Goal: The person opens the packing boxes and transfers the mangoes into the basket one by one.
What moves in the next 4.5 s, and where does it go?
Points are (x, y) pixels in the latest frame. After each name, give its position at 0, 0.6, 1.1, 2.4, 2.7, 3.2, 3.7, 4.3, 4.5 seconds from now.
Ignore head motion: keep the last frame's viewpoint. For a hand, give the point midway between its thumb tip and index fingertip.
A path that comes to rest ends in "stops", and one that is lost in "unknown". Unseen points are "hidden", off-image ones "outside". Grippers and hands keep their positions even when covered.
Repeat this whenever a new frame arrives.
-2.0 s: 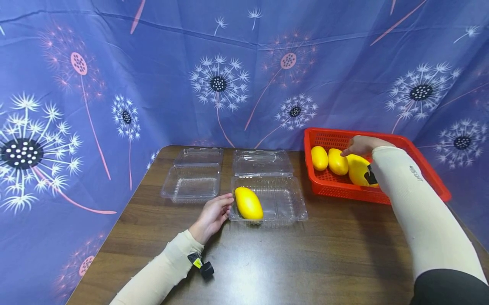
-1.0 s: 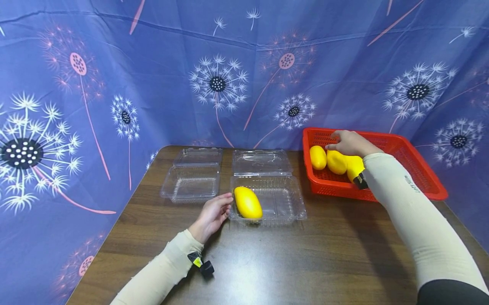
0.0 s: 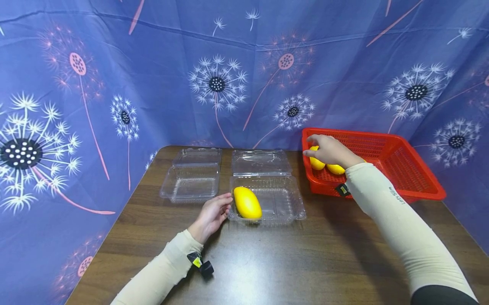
right hand: (311, 147) (290, 161) (270, 182) (247, 200) stops

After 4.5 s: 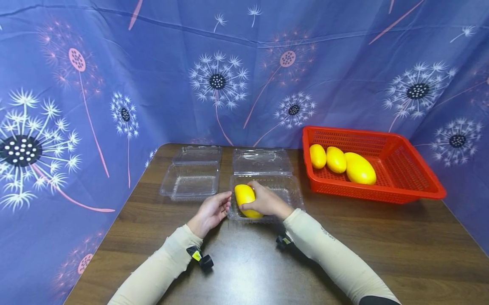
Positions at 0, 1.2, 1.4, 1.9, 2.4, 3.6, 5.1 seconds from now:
large yellow mango: (248, 201) (264, 189) (269, 183) (277, 171) (289, 163) (326, 149) (326, 169)
right hand: (248, 198) (265, 184) (269, 178) (278, 165) (290, 156) (329, 142) (328, 168)

